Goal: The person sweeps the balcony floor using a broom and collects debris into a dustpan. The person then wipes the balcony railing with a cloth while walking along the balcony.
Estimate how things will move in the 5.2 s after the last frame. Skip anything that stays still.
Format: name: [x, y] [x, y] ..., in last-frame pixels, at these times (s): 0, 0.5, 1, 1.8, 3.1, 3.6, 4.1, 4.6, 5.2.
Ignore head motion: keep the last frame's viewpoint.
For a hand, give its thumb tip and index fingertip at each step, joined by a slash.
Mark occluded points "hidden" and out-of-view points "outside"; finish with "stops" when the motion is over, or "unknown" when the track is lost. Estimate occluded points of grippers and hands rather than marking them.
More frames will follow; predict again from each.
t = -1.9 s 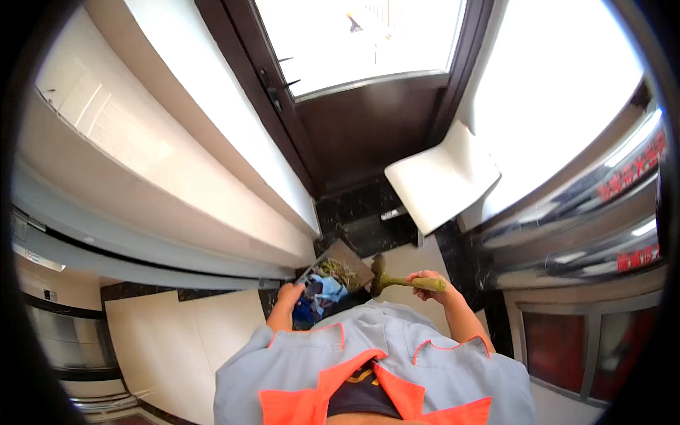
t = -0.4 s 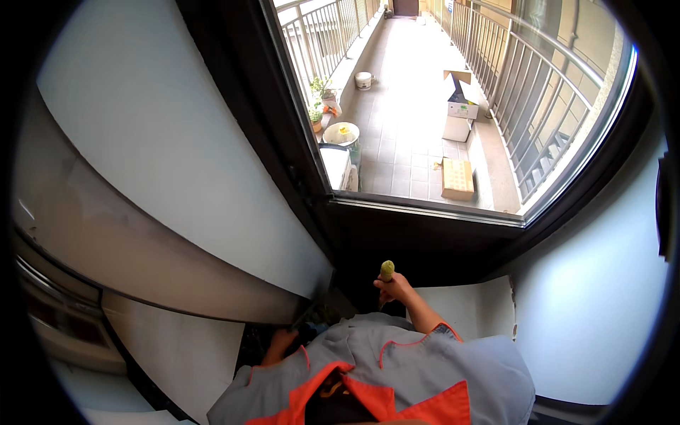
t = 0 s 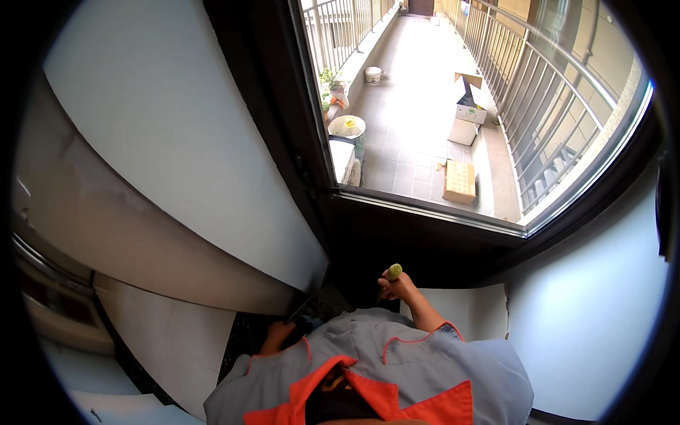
straw broom with yellow-green handle: [392, 277] [393, 275] [395, 274] [393, 279] [392, 282] [387, 285] [367, 244] [341, 233] [318, 189]
long-handled metal dustpan with blue cloths: [321, 308] [321, 307] [322, 306] [320, 310] [318, 313] [317, 313] [318, 318] [328, 314] [335, 296]
left hand: [293, 326]/[288, 328] [297, 326]/[293, 326] [299, 323]/[295, 329] [295, 328]/[291, 334] [294, 335]/[291, 340] [295, 337]/[294, 340] [298, 337]/[294, 339] [308, 330]/[301, 332] [325, 308]/[318, 311]
right hand: [379, 281]/[383, 279] [380, 280]/[384, 277] [381, 281]/[385, 279] [380, 285]/[383, 284] [378, 291]/[381, 287] [377, 292]/[380, 288] [359, 210]/[360, 195] [320, 190]/[325, 179] [314, 191]/[320, 184]

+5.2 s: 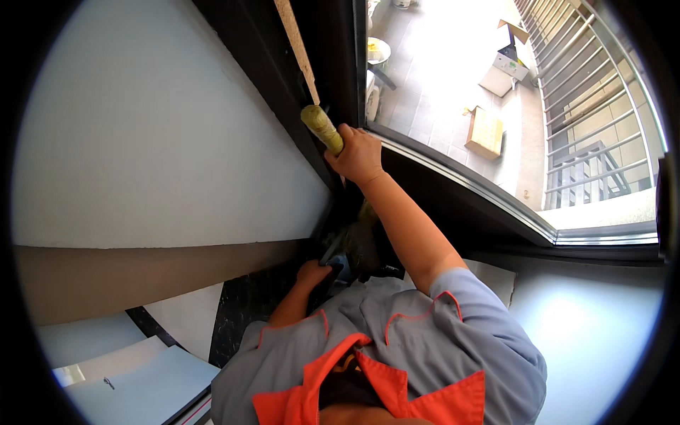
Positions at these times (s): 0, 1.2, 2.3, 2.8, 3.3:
straw broom with yellow-green handle: [338, 147] [392, 113] [463, 61] [483, 59] [500, 65]
long-handled metal dustpan with blue cloths: [342, 255] [361, 218] [403, 105] [414, 73] [424, 48]
dark brown door with glass pane: [470, 159] [488, 137] [530, 104] [553, 103] [569, 101]
left hand: [330, 269]/[321, 269] [342, 237]/[336, 243] [391, 112]/[386, 120] [403, 75]/[396, 83] [414, 43]/[407, 49]
right hand: [333, 148]/[343, 141] [386, 53]/[391, 49] [471, 33]/[477, 35] [501, 46]/[503, 47] [508, 62]/[513, 63]

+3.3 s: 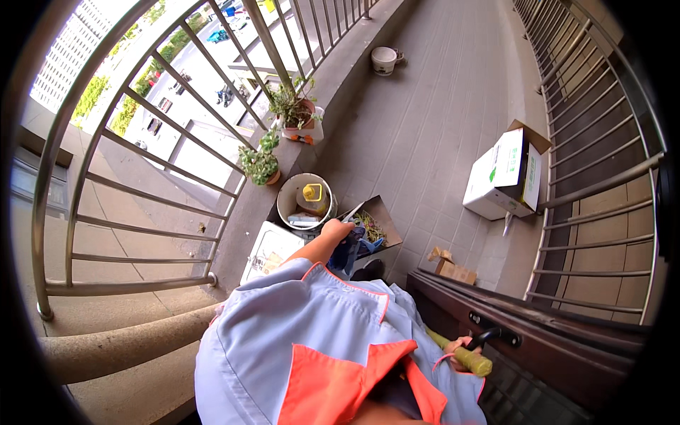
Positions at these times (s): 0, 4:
straw broom with yellow-green handle: [444, 344] [424, 301]
long-handled metal dustpan with blue cloths: [368, 228] [432, 157]
dark brown door with glass pane: [526, 377] outside
left hand: [351, 225]/[342, 232] [414, 129]/[407, 132]
right hand: [463, 336]/[470, 339] [420, 295]/[427, 287]

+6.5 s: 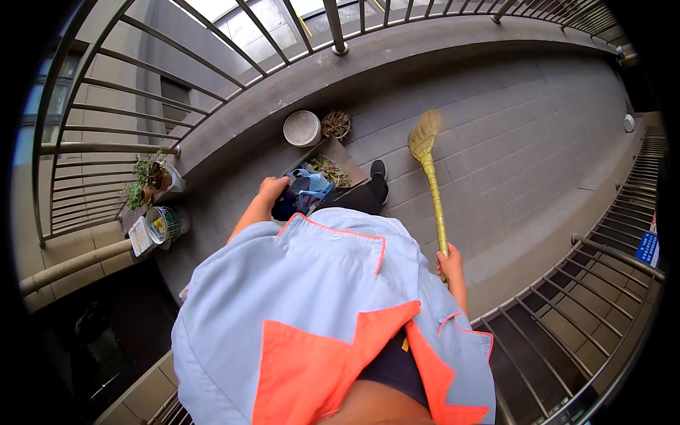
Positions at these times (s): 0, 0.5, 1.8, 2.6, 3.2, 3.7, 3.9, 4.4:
straw broom with yellow-green handle: [435, 191] [421, 140] [440, 103] [425, 94] [379, 90] [360, 110] [359, 98] [362, 93]
long-handled metal dustpan with blue cloths: [324, 174] [336, 158] [342, 171] [326, 194] [336, 191] [339, 180] [341, 180] [345, 184]
small flowerpot with dried stems: [337, 125] [337, 125] [337, 125] [337, 125] [337, 125] [316, 142] [314, 135] [312, 128]
left hand: [286, 181]/[284, 187] [310, 180]/[306, 187] [324, 214]/[328, 220] [327, 234]/[330, 238] [337, 234]/[342, 240] [345, 229]/[348, 232] [348, 228]/[351, 231] [350, 232]/[353, 236]
right hand: [438, 253]/[441, 245] [460, 189]/[458, 182] [488, 131]/[485, 124] [480, 111]/[477, 107] [460, 88]/[446, 77] [415, 99]/[409, 96] [415, 91]/[413, 91] [404, 91]/[408, 95]

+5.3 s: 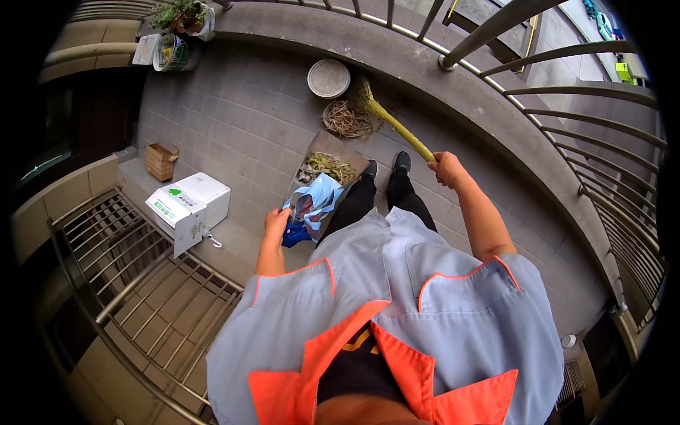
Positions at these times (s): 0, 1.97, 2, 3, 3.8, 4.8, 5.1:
straw broom with yellow-green handle: [395, 123] [450, 186] [459, 193] [447, 176] [419, 181] [443, 192] [470, 191]
long-handled metal dustpan with blue cloths: [328, 168] [321, 171] [323, 172] [324, 169] [313, 182] [332, 175] [353, 167]
small flowerpot with dried stems: [342, 118] [366, 93] stops
left hand: [289, 210]/[289, 213] [270, 212]/[271, 215] [270, 213]/[271, 216] [276, 213]/[277, 215] [273, 220]/[276, 223] [303, 202]/[301, 208] [326, 192]/[318, 198]
right hand: [430, 164]/[431, 163] [465, 240]/[467, 235] [468, 244]/[470, 239] [471, 255]/[475, 248] [458, 228]/[460, 218] [467, 266]/[473, 252] [493, 286]/[501, 268]

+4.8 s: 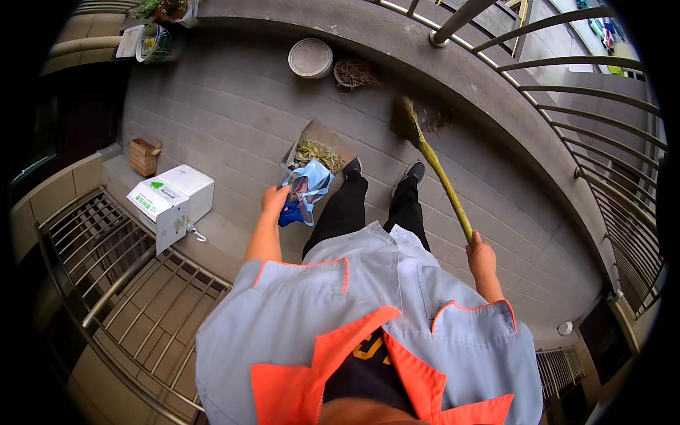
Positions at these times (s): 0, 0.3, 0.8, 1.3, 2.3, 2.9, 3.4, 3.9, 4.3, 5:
straw broom with yellow-green handle: [438, 170] [467, 168] [474, 174] [471, 188] [445, 188] [419, 187] [429, 189] [440, 191] [421, 186] [431, 203]
long-handled metal dustpan with blue cloths: [318, 156] [340, 148] [379, 136] [382, 134] [382, 129] [378, 130] [380, 131] [370, 130] [362, 129] [363, 131]
left hand: [288, 186]/[286, 193] [312, 175]/[304, 182] [364, 158]/[347, 160] [377, 153]/[360, 155] [380, 142]/[364, 143] [380, 143]/[363, 143] [380, 143]/[364, 144] [358, 148]/[345, 145] [352, 141]/[338, 142] [347, 147]/[335, 144]
right hand: [469, 248]/[475, 232] [499, 268]/[506, 248] [477, 213]/[484, 191] [484, 251]/[490, 223] [466, 246]/[467, 222] [439, 248]/[441, 229] [442, 243]/[446, 221] [450, 264]/[458, 241] [424, 237]/[433, 217] [432, 283]/[441, 262]

